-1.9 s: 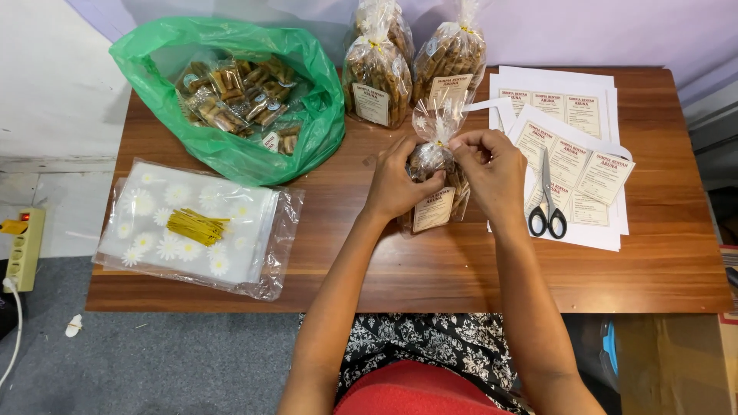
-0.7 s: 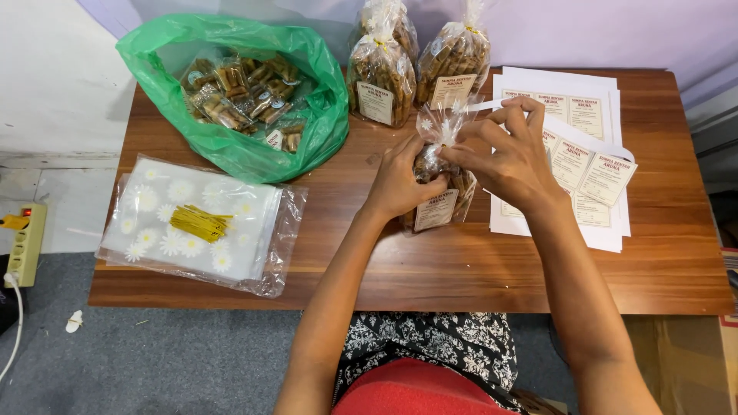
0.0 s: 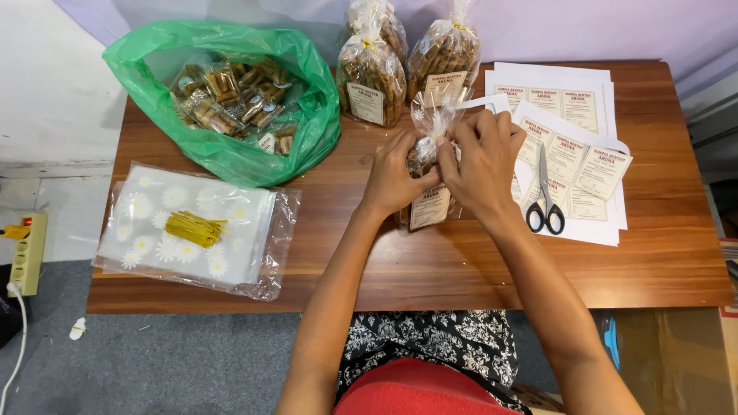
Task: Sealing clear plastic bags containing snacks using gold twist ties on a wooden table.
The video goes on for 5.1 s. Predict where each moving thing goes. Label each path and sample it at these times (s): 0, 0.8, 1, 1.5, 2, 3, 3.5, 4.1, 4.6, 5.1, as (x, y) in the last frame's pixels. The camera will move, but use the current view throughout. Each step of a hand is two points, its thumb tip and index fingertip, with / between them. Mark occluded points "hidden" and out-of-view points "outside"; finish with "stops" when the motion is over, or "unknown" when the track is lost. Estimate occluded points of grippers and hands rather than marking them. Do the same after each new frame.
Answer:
clear daisy-print snack bag with label and gold tie: (431, 180) (431, 181) (432, 175) (431, 176) (431, 171) (436, 172) (434, 170) (432, 169) (433, 172) (438, 166)
left hand: (435, 171)/(427, 137) (438, 180)/(430, 153) (442, 183)/(434, 148) (439, 192)/(434, 153) (438, 187)/(431, 146) (440, 189)/(434, 154) (440, 184)/(435, 146) (439, 180)/(430, 145) (444, 185)/(438, 147) (419, 144)/(420, 113)
right hand: (445, 136)/(454, 142) (460, 156)/(459, 156) (466, 143)/(467, 146) (453, 156)/(451, 153) (455, 138)/(459, 143) (483, 131)/(485, 131) (470, 145)/(468, 147) (460, 160)/(462, 156) (469, 155)/(470, 155) (445, 168)/(462, 125)

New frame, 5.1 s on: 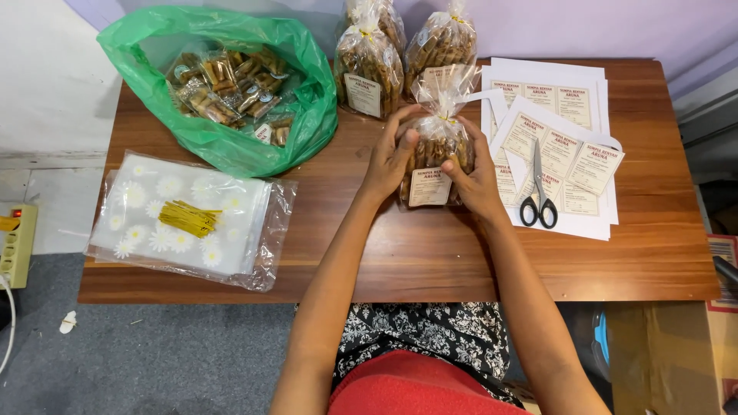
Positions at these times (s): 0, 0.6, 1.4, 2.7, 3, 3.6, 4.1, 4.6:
clear daisy-print snack bag with label and gold tie: (436, 157) (438, 141) (432, 132) (444, 142) (442, 142) (439, 142) (438, 140) (437, 134)
left hand: (417, 133)/(419, 104) (416, 176)/(391, 111) (440, 176)/(432, 146) (456, 64)/(456, 77) (443, 102)/(433, 104) (435, 103)/(432, 102) (447, 80)/(441, 92) (435, 165)/(421, 78)
right hand: (442, 158)/(460, 116) (462, 148)/(466, 111) (416, 170)/(454, 119) (440, 160)/(457, 126) (439, 160)/(455, 127) (441, 160)/(457, 126) (442, 159)/(457, 124) (455, 147)/(476, 107)

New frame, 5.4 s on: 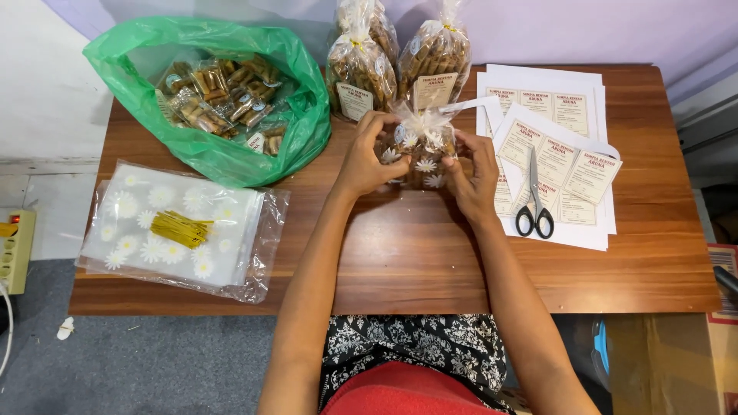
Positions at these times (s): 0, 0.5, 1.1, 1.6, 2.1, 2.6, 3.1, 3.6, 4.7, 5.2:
clear daisy-print snack bag with label and gold tie: (420, 148) (422, 167) (411, 174) (414, 172) (412, 174) (413, 172) (415, 165) (415, 141) (404, 162) (403, 162)
left hand: (408, 163)/(399, 123) (409, 163)/(402, 139) (411, 162)/(405, 144) (401, 151)/(396, 138) (404, 166)/(394, 143) (409, 164)/(404, 141) (412, 187)/(395, 128) (430, 201)/(403, 153) (402, 185)/(384, 144) (402, 185)/(383, 147)
right hand: (448, 156)/(456, 132) (454, 153)/(453, 138) (445, 159)/(443, 146) (450, 157)/(446, 145) (447, 159)/(444, 146) (447, 164)/(445, 148) (451, 163)/(451, 144) (426, 176)/(432, 144) (427, 165)/(430, 128) (424, 158)/(427, 131)

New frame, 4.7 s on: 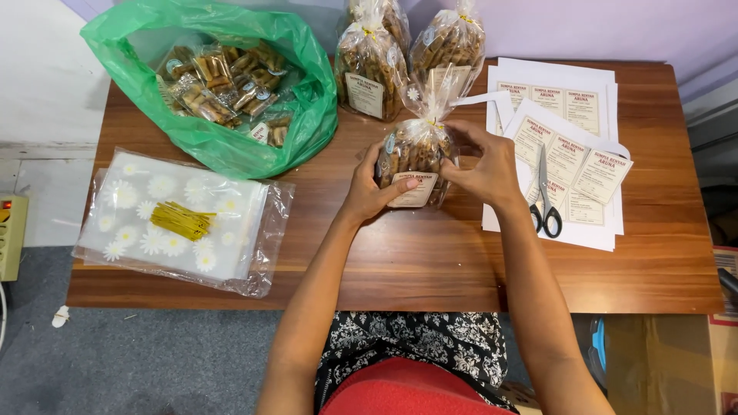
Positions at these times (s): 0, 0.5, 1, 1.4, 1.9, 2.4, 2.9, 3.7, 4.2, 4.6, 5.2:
clear daisy-print snack bag with label and gold tie: (416, 159) (414, 159) (414, 158) (413, 154) (414, 156) (409, 155) (406, 152) (414, 144) (417, 138) (415, 137) (429, 119)
left hand: (414, 183)/(395, 140) (413, 183)/(394, 144) (411, 183)/(391, 145) (416, 181)/(395, 144) (413, 179)/(397, 141) (411, 178)/(394, 143) (405, 167)/(387, 135) (397, 191)/(379, 125) (403, 188)/(380, 127) (401, 171)/(378, 124) (406, 155)/(384, 127)
right hand: (440, 163)/(444, 125) (436, 155)/(440, 127) (426, 169)/(436, 118) (425, 159)/(435, 111) (434, 182)/(439, 113) (429, 171)/(435, 125) (426, 174)/(435, 118) (438, 142)/(439, 117) (459, 130)/(441, 113) (422, 158)/(442, 109) (437, 149)/(460, 107)

